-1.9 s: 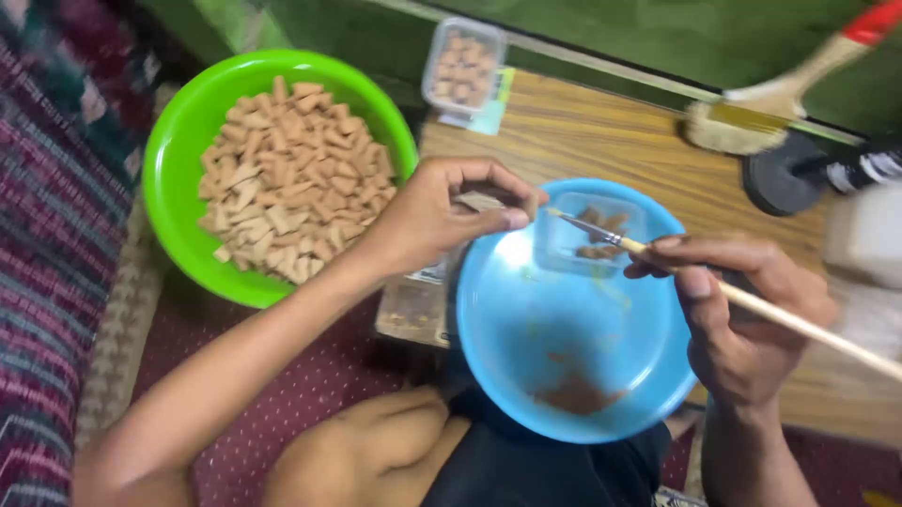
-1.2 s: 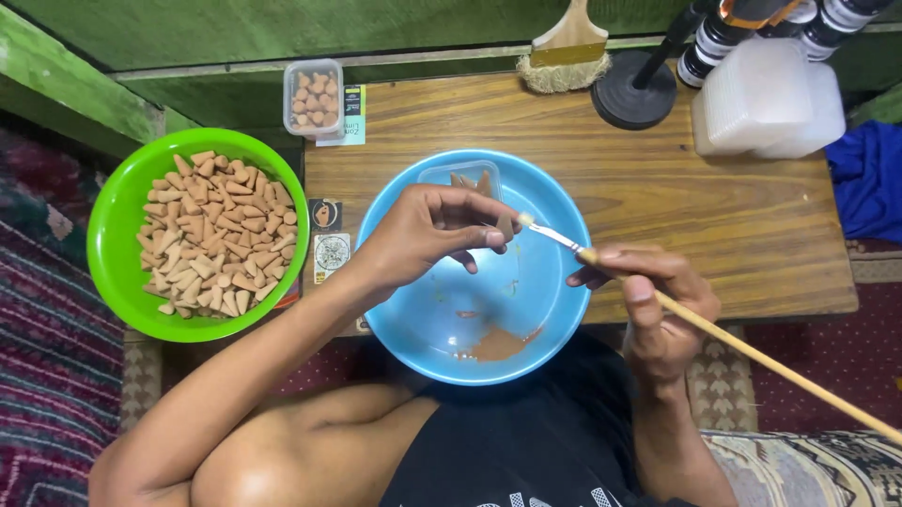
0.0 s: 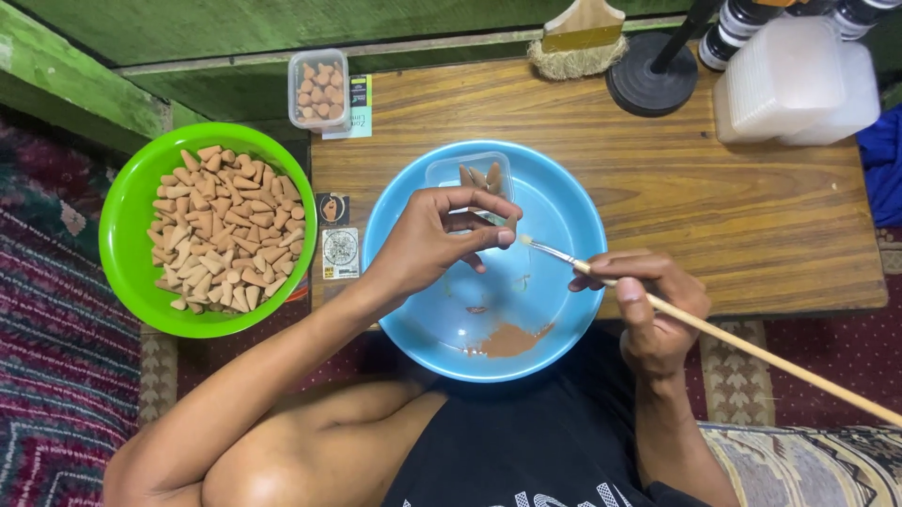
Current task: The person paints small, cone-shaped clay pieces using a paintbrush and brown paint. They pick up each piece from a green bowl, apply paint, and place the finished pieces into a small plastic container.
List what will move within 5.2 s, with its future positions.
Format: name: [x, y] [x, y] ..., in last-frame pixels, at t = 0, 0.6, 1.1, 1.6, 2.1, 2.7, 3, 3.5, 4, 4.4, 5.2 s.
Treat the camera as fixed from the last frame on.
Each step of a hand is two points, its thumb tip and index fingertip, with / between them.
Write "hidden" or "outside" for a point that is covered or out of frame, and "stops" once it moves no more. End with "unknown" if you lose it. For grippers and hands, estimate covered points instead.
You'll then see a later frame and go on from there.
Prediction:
long wooden-handled paintbrush: [715, 332] [695, 327] [685, 324] [684, 315] [690, 313] [693, 326] [693, 319] [680, 340] [680, 322] [682, 319] [669, 335]
small brown clay cone: [510, 225] [493, 222] [491, 221] [493, 220] [494, 218] [495, 220] [494, 219] [488, 226] [483, 231] [491, 228] [487, 208]
left hand: [516, 237]/[517, 212] [490, 231]/[500, 205] [495, 234]/[498, 206] [491, 226]/[504, 202] [497, 227]/[504, 204] [493, 221]/[500, 199] [491, 212]/[503, 202] [486, 202]/[490, 223] [483, 199]/[481, 236] [490, 208]/[490, 228] [480, 202]/[495, 182]
right hand: [619, 278]/[594, 269] [597, 278]/[576, 270] [586, 270]/[570, 260] [605, 269]/[586, 252] [600, 267]/[579, 263] [604, 275]/[585, 267] [616, 268]/[590, 259] [589, 293]/[581, 276] [595, 282]/[585, 268] [601, 276]/[591, 263] [566, 273]/[549, 269]

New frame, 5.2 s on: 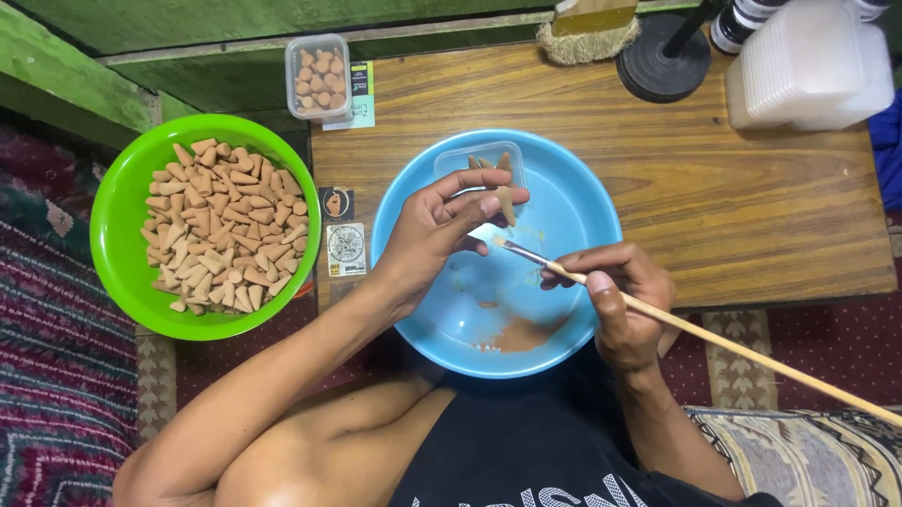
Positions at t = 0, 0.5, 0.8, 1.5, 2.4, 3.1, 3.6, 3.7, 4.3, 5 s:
long wooden-handled paintbrush: [698, 332] [708, 322] [705, 322] [704, 316] [704, 315] [703, 317] [706, 319] [700, 324] [699, 323] [707, 324]
left hand: [500, 199]/[512, 177] [495, 198]/[509, 180] [505, 210]/[513, 182] [511, 218]/[511, 189] [514, 229]/[518, 194] [503, 214]/[516, 188] [507, 223]/[518, 191] [507, 221]/[520, 193] [506, 221]/[518, 190] [509, 232]/[518, 187]
right hand: [589, 271]/[569, 265] [629, 257]/[603, 243] [621, 256]/[591, 246] [623, 251]/[593, 243] [626, 257]/[592, 250] [609, 259]/[581, 260] [629, 259]/[597, 252] [608, 261]/[579, 257] [608, 255]/[580, 252] [622, 263]/[590, 259]

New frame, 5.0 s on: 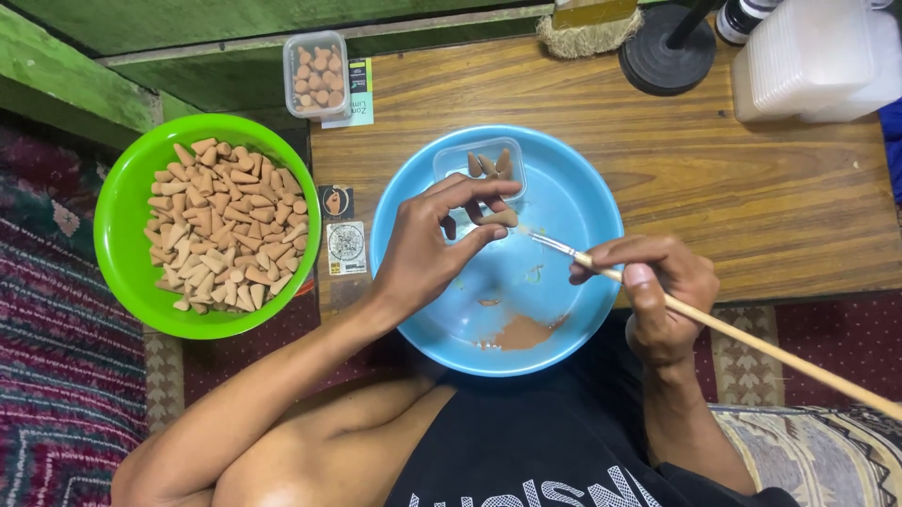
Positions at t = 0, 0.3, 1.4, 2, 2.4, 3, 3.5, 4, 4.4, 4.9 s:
long wooden-handled paintbrush: [710, 323] [708, 326] [698, 325] [700, 327] [701, 329] [701, 333] [690, 336] [703, 326] [686, 342] [690, 332]
small brown clay cone: [500, 218] [497, 206] [506, 214] [504, 221] [502, 220] [499, 225] [489, 229] stops
left hand: [509, 230]/[517, 184] [504, 223]/[506, 189] [502, 219]/[523, 206] [495, 213]/[521, 207] [500, 220]/[517, 212] [511, 246]/[497, 222] [512, 258]/[484, 223] [514, 265]/[482, 226] [504, 250]/[486, 227] [501, 240]/[503, 204]
right hand: [623, 260]/[592, 257] [626, 260]/[593, 251] [621, 262]/[591, 253] [615, 260]/[585, 258] [610, 269]/[581, 271] [614, 276]/[586, 277] [597, 277]/[567, 278] [633, 271]/[599, 266] [605, 277]/[572, 276] [605, 273]/[572, 275]

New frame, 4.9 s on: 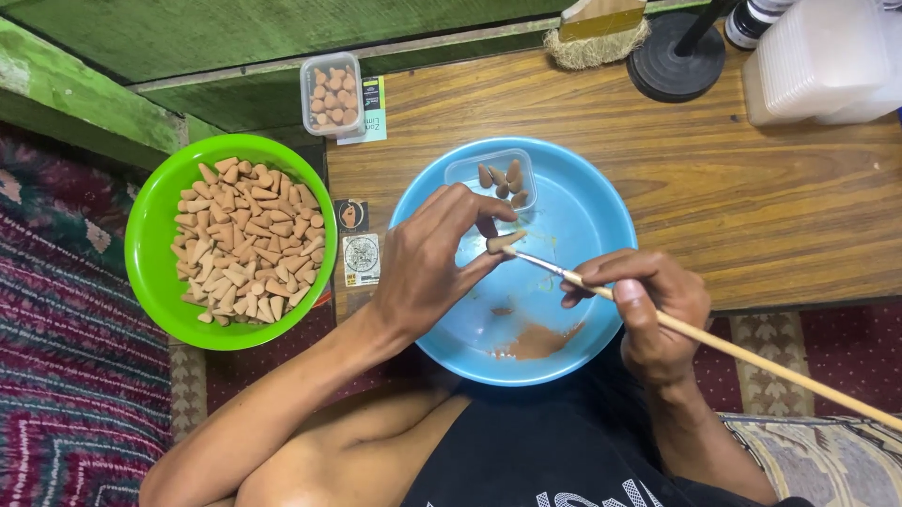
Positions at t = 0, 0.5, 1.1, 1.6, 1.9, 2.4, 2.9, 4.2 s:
long wooden-handled paintbrush: [703, 337] [713, 330] [719, 312] [713, 324] [707, 325] [694, 325] [666, 264] [655, 193]
small brown clay cone: [503, 241] [508, 253] [506, 242] [504, 234] [500, 223] [489, 213] [463, 195] [480, 186]
left hand: [512, 248]/[513, 213] [529, 251]/[524, 202] [517, 252]/[521, 237] [520, 249]/[516, 230] [502, 226]/[511, 212] [495, 214]/[503, 204] [472, 205]/[474, 184] [453, 181]/[469, 176]
right hand: [616, 279]/[584, 282] [638, 276]/[622, 274] [651, 272]/[635, 269] [633, 282]/[612, 285] [612, 276]/[596, 280] [605, 262]/[585, 268] [587, 215]/[581, 212] [592, 180]/[593, 187]

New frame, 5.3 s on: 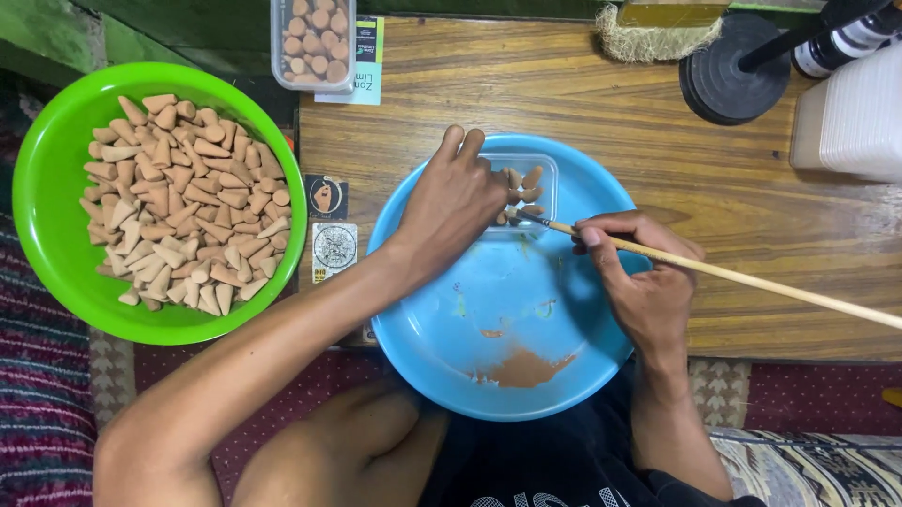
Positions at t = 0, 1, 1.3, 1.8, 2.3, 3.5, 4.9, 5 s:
long wooden-handled paintbrush: [705, 268] [724, 265] [723, 264] [724, 264] [728, 270] [670, 225] [283, 83] [275, 85]
left hand: [487, 182]/[484, 185] [480, 191]/[506, 174] [484, 185]/[503, 186] [477, 192]/[499, 189] [485, 191]/[504, 192] [417, 176]/[449, 174] [186, 200]/[199, 193] [204, 186]/[182, 159]
right hand: [582, 224]/[580, 228] [610, 221]/[606, 226] [611, 221]/[608, 226] [613, 220]/[609, 225] [617, 223]/[613, 228] [599, 208]/[599, 201] [204, 156]/[197, 155] [195, 152]/[192, 149]

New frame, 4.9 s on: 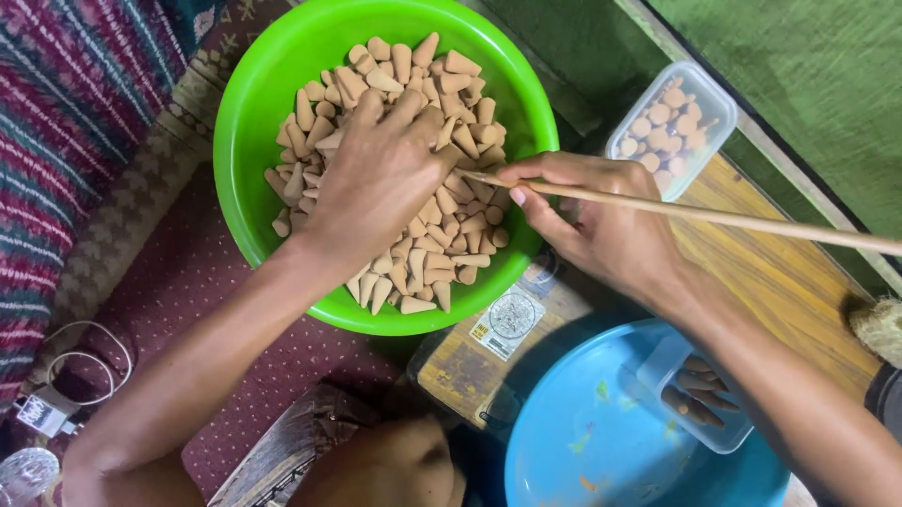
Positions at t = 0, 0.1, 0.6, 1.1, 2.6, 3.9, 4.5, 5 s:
long wooden-handled paintbrush: [676, 210] [688, 223] outside outside outside outside outside outside
small brown clay cone: hidden [452, 171] [760, 430] outside outside outside outside outside
left hand: [405, 169]/[425, 173] [447, 181]/[454, 147] [759, 447]/[771, 407] outside outside outside outside outside
right hand: [512, 190]/[497, 175] [528, 197]/[515, 180] outside outside outside outside outside outside

